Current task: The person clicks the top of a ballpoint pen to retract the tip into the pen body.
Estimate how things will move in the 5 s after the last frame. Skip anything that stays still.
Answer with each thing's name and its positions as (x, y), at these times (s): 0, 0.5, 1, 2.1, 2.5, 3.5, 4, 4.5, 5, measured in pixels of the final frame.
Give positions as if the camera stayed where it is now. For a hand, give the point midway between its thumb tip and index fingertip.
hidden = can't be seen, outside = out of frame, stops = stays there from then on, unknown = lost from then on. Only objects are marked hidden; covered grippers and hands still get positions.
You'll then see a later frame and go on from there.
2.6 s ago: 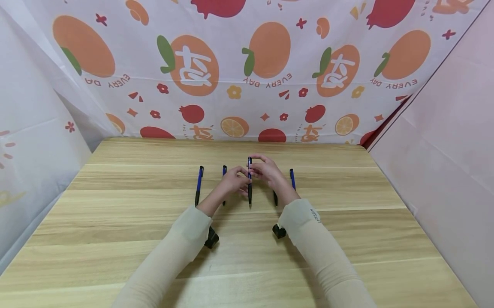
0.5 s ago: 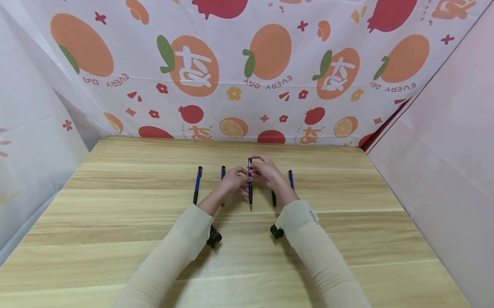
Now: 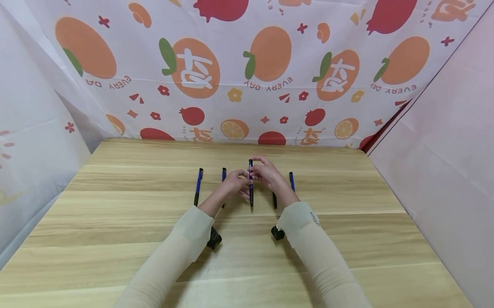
left hand: (239, 181) (240, 183) (239, 184) (239, 187) (237, 185) (237, 186) (238, 182) (254, 184) (259, 192)
right hand: (239, 162) (238, 164) (238, 166) (238, 169) (238, 169) (239, 169) (243, 168) (260, 162) (264, 167)

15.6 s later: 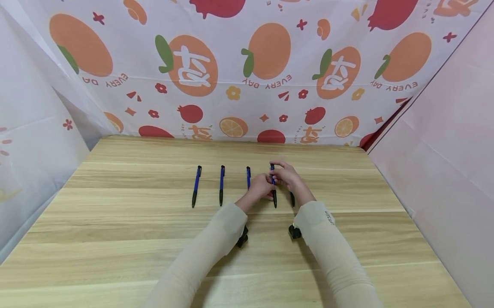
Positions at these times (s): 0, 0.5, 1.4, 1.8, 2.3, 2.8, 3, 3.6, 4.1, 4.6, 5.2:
left hand: (262, 187) (262, 188) (259, 187) (260, 187) (266, 181) (279, 190) (282, 192) (281, 188) stops
right hand: (258, 166) (258, 168) (258, 171) (258, 171) (271, 165) (281, 168) (281, 168) (282, 169) (282, 169) (279, 167) (278, 166)

